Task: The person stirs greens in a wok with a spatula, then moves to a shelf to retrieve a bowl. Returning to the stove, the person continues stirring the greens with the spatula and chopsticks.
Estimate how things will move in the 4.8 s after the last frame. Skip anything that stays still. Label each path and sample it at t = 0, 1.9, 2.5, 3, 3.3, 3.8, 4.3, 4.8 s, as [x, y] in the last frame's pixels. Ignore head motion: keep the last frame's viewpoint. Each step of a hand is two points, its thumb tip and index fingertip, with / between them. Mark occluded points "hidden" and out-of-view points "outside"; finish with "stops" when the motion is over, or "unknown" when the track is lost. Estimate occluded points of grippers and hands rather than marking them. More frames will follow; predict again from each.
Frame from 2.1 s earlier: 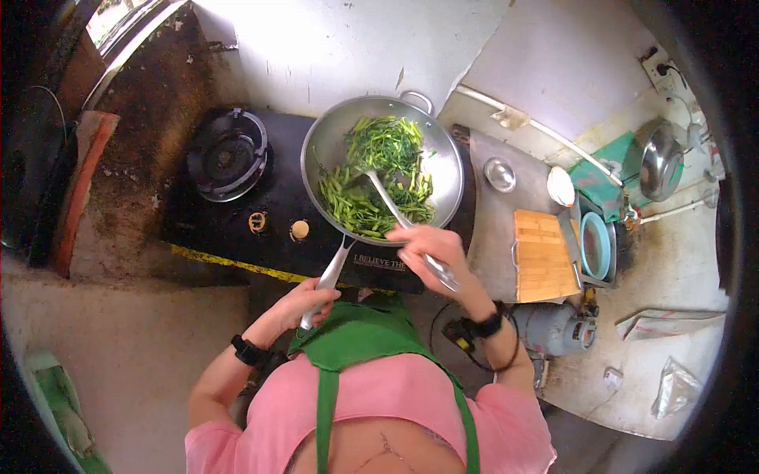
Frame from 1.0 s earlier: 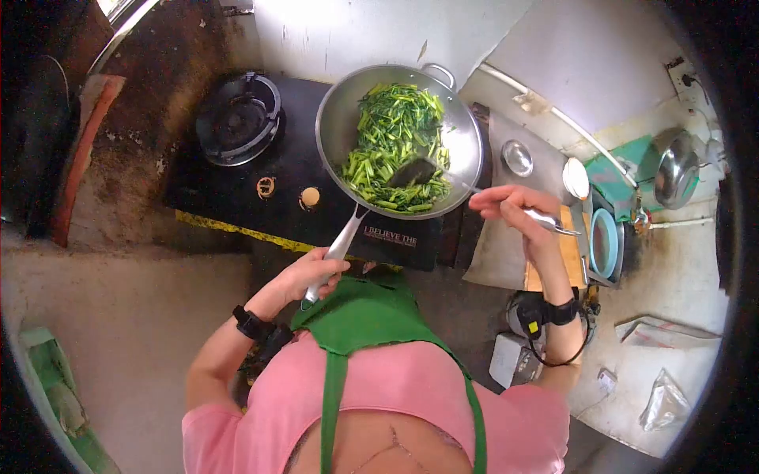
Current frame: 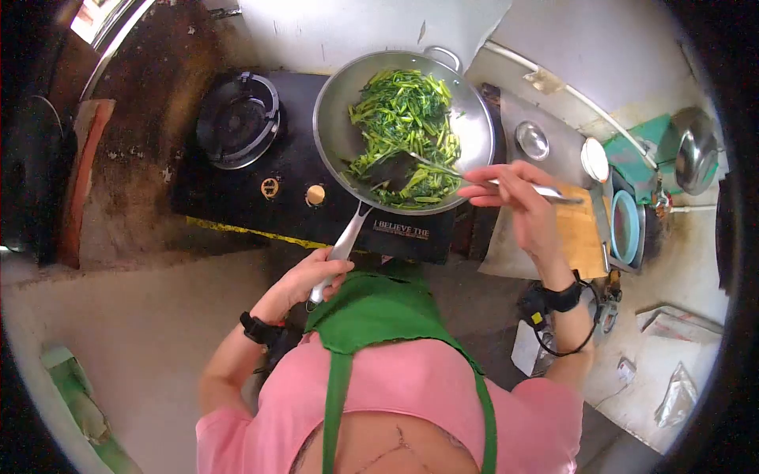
metal spatula with dark blade: [463, 177] [416, 155] [504, 194] [446, 179] [443, 168] [479, 112] [458, 149] [447, 206]
chopped leafy greens: [406, 133] [403, 127] [390, 136] [388, 128] [392, 132] [392, 127] [385, 129] [374, 135]
right hand: [507, 169]/[495, 186] [434, 155]/[421, 158] [512, 206]/[512, 211] [457, 193]/[452, 200] [444, 177]/[439, 173] [490, 71]/[486, 87] [472, 145]/[464, 159] [448, 250]/[460, 249]

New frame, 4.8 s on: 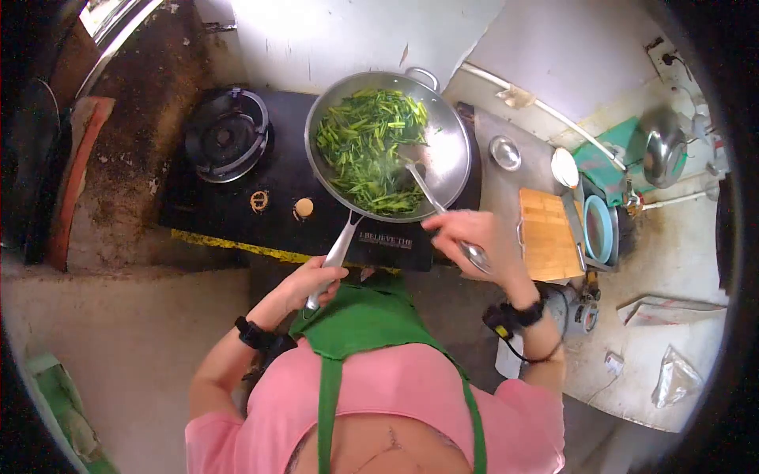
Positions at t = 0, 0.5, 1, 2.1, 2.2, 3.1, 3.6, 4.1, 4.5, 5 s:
metal spatula with dark blade: [436, 206] [394, 214] [454, 148] [403, 170] [419, 183] [416, 146] [425, 166] [457, 212] [459, 194] [392, 168]
chopped leafy greens: [370, 145] [383, 145] [384, 146] [388, 158] [392, 157] [386, 140] [383, 146] [372, 149] [386, 143] [394, 138]
right hand: [439, 246]/[450, 244] [395, 257]/[405, 256] [449, 145]/[451, 153] [421, 194]/[424, 195] [437, 219]/[443, 220] [404, 179]/[412, 178] [402, 188]/[409, 191] [468, 237]/[471, 238] [471, 196]/[459, 200] [404, 181]/[405, 187]

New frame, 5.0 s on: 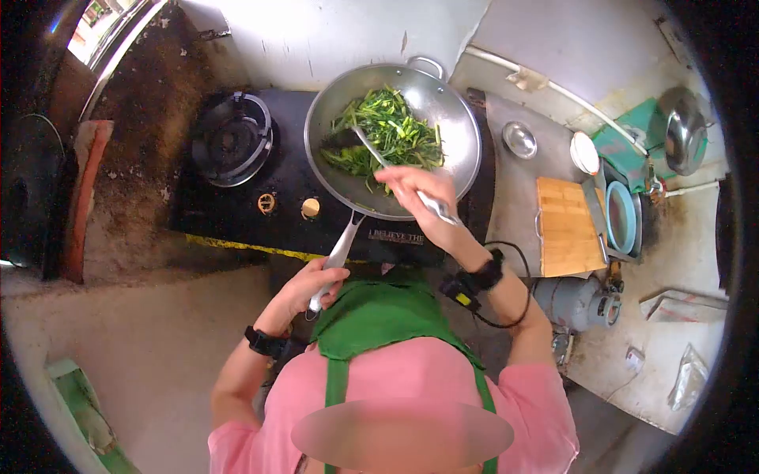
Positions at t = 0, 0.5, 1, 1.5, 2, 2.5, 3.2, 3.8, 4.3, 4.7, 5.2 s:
metal spatula with dark blade: [387, 167] [397, 172] [404, 200] [449, 93] [411, 187] [401, 141] [419, 217] [404, 226] [357, 227] stops
chopped leafy greens: [387, 135] [384, 134] [382, 143] [384, 142] [387, 150] [381, 147] [385, 147] [388, 150] [401, 153] stops
left hand: [347, 272]/[339, 274] [349, 274]/[343, 273] [349, 273]/[343, 272] [349, 274]/[342, 274] [350, 274]/[343, 274] [350, 274]/[343, 273] [351, 274]/[343, 276] [352, 276]/[344, 278] [335, 259]/[345, 272] [475, 358]/[461, 368] [476, 394]/[460, 399]
right hand: [400, 180]/[402, 187] [418, 174]/[401, 178] [406, 239]/[417, 239] [458, 80]/[451, 93] [422, 215]/[422, 218] [407, 166]/[414, 176] [418, 254]/[421, 254] [389, 255]/[397, 261] [421, 314]/[427, 296] [469, 471]/[473, 469] outside

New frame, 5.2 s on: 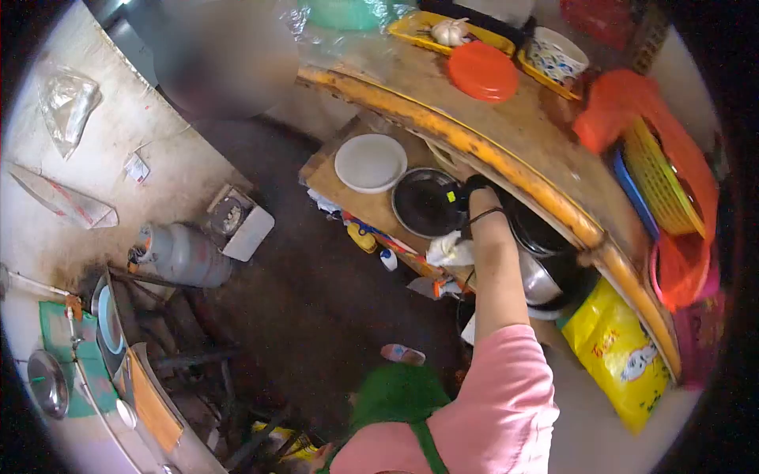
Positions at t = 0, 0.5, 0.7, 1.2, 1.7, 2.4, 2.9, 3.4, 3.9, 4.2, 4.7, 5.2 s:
pair of wooden chopsticks: hidden hidden [276, 235] outside outside outside outside outside outside outside outside outside
left hand: [275, 401]/[294, 403] [319, 434]/[331, 434] [307, 422]/[313, 420] outside outside outside outside outside outside outside outside outside
right hand: [448, 147]/[451, 140] [457, 137]/[456, 128] [287, 248]/[288, 247] outside outside outside outside outside outside outside outside outside

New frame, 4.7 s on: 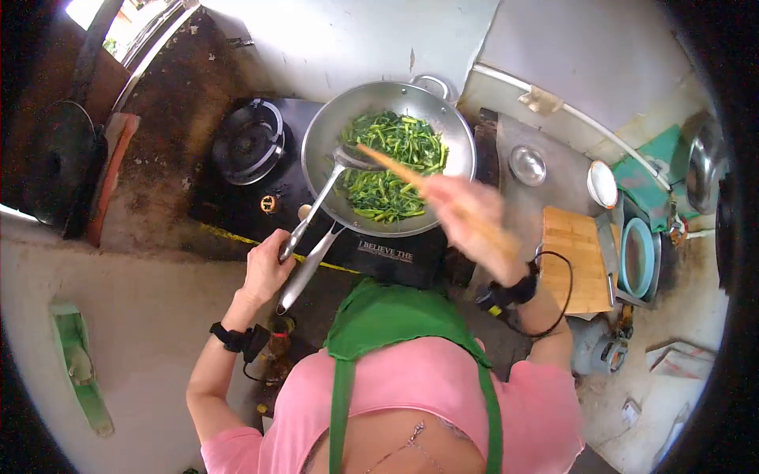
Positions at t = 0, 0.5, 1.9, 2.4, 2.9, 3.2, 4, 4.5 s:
metal spatula with dark blade: [323, 196] [317, 194] [288, 197] [313, 198] [326, 188] [301, 186] [302, 188] [284, 184]
pair of wooden chopsticks: [436, 197] [434, 176] [415, 219] [419, 171] [442, 135] [462, 122] [451, 130] [468, 137]
chopped leafy greens: [391, 166] [391, 166] [390, 156] [387, 149] [384, 154] stops
left hand: [288, 256]/[287, 241] [281, 253]/[279, 240] [283, 209]/[287, 222] [313, 208]/[308, 212] [326, 197]/[323, 205] [301, 197]/[306, 209] [306, 209]/[304, 216] [286, 196]/[289, 206]
right hand: [435, 195]/[435, 182] [429, 170]/[427, 164] [404, 216]/[401, 213] [413, 173]/[409, 169] [428, 125]/[422, 132] [452, 107]/[442, 114] [441, 115]/[434, 122] [464, 119]/[456, 123]

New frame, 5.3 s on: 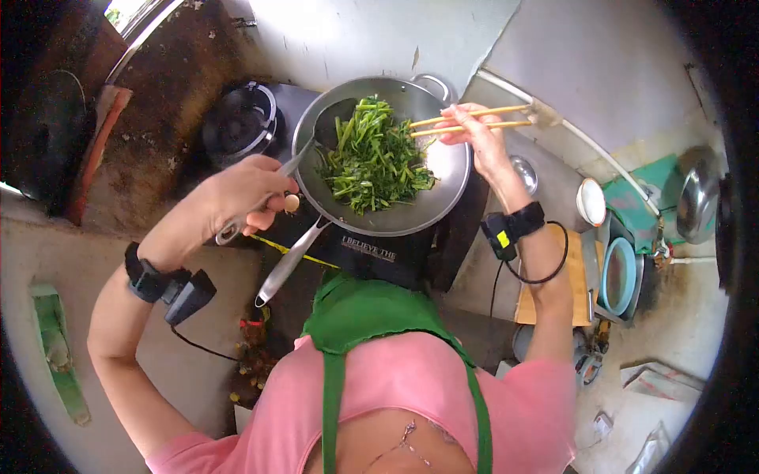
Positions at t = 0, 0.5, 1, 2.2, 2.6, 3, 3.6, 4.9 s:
metal spatula with dark blade: [291, 166] [283, 172] [294, 160] [285, 171] [265, 169] [264, 167] [263, 166] [320, 176]
pair of wooden chopsticks: [470, 121] [460, 117] [461, 108] [465, 124] [465, 114] [375, 109] [394, 153] [443, 139]
chopped leafy greens: [375, 156] [371, 162] [371, 156] [372, 159] [368, 157] [369, 163] [365, 173] [385, 157]
left hand: [293, 181]/[294, 193] [289, 184]/[284, 186] [298, 179]/[298, 187] [290, 187]/[293, 199] [271, 182]/[271, 191] [266, 186]/[269, 193] [270, 182]/[270, 179] [319, 195]/[312, 201]
right hand: [458, 104]/[448, 110] [451, 103]/[446, 107] [451, 94]/[441, 101] [460, 104]/[449, 111] [453, 101]/[445, 104] [366, 107]/[366, 113] [379, 156]/[380, 157] [431, 129]/[427, 132]

